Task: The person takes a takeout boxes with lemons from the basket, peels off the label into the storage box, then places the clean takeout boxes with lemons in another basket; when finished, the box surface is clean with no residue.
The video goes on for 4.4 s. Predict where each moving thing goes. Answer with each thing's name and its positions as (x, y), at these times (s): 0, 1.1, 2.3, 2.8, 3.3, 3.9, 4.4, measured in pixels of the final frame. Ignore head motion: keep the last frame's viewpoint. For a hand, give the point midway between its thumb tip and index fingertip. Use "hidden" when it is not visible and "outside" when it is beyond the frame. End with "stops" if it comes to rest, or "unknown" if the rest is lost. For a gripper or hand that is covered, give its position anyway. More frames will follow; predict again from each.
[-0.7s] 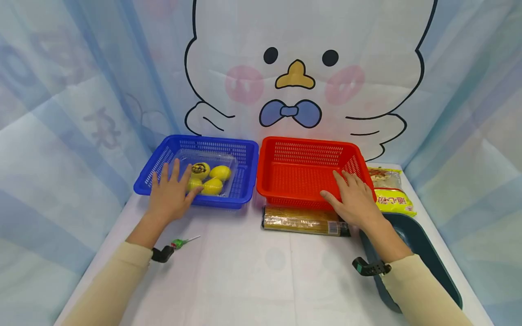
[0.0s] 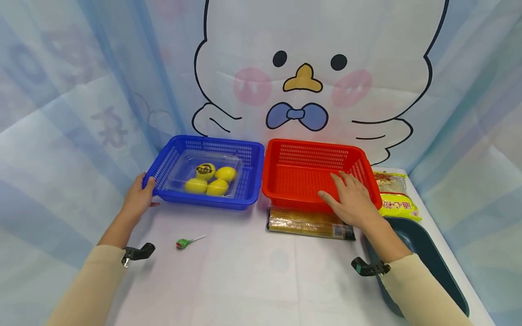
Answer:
right hand: (326, 184) (260, 173) (234, 168) (233, 168) (234, 170) (236, 170) (238, 167)

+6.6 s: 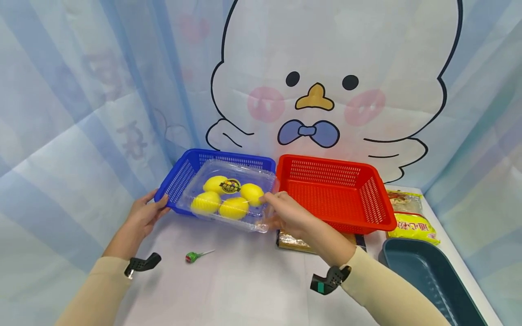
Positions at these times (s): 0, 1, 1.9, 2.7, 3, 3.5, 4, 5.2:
clear plastic box of lemons: (228, 196) (244, 220) (270, 254) (271, 277) (273, 279) stops
black and gold label sticker: (230, 186) (246, 211) (271, 246) (269, 270) (271, 271) (271, 274) stops
left hand: (167, 192) (167, 192) (167, 193) (167, 194) (167, 193) (166, 194) (164, 203) (217, 233)
right hand: (262, 201) (285, 223) (310, 248) (307, 269) (309, 274) (312, 280) (314, 286) (315, 286)

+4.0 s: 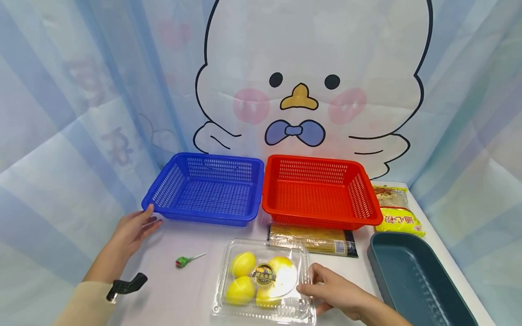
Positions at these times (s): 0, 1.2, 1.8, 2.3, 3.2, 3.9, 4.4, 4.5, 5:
left hand: (152, 208) (205, 235) (222, 248) (230, 249) (231, 254) stops
right hand: (304, 283) (305, 283) (305, 283) (305, 283) (303, 267) (279, 262) (265, 264) stops

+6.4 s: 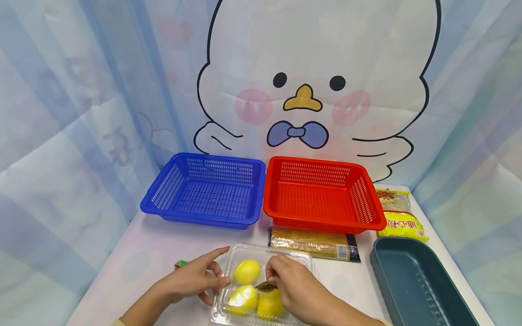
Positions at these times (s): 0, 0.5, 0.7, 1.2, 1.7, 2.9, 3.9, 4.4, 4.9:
black and gold label sticker: (266, 286) (281, 273) (290, 270) (324, 266) (362, 265) (406, 271) (401, 274) stops
left hand: (233, 261) (234, 260) (234, 261) (233, 261) (234, 262) (234, 261) (234, 261) (232, 269) (229, 277)
right hand: (271, 276) (285, 264) (295, 262) (327, 258) (364, 259) (407, 258) (396, 265) (399, 269) (397, 261)

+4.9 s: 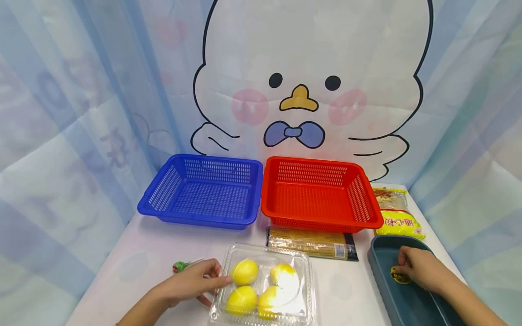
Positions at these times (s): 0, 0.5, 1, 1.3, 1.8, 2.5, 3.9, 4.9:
clear plastic box of lemons: (263, 286) (263, 286) (262, 286) (262, 284) (260, 279) (272, 248) (310, 194) (315, 192)
left hand: (227, 277) (227, 278) (228, 279) (229, 273) (225, 266) (230, 237) (277, 179) (289, 182)
right hand: (395, 259) (382, 215) (369, 214) stops

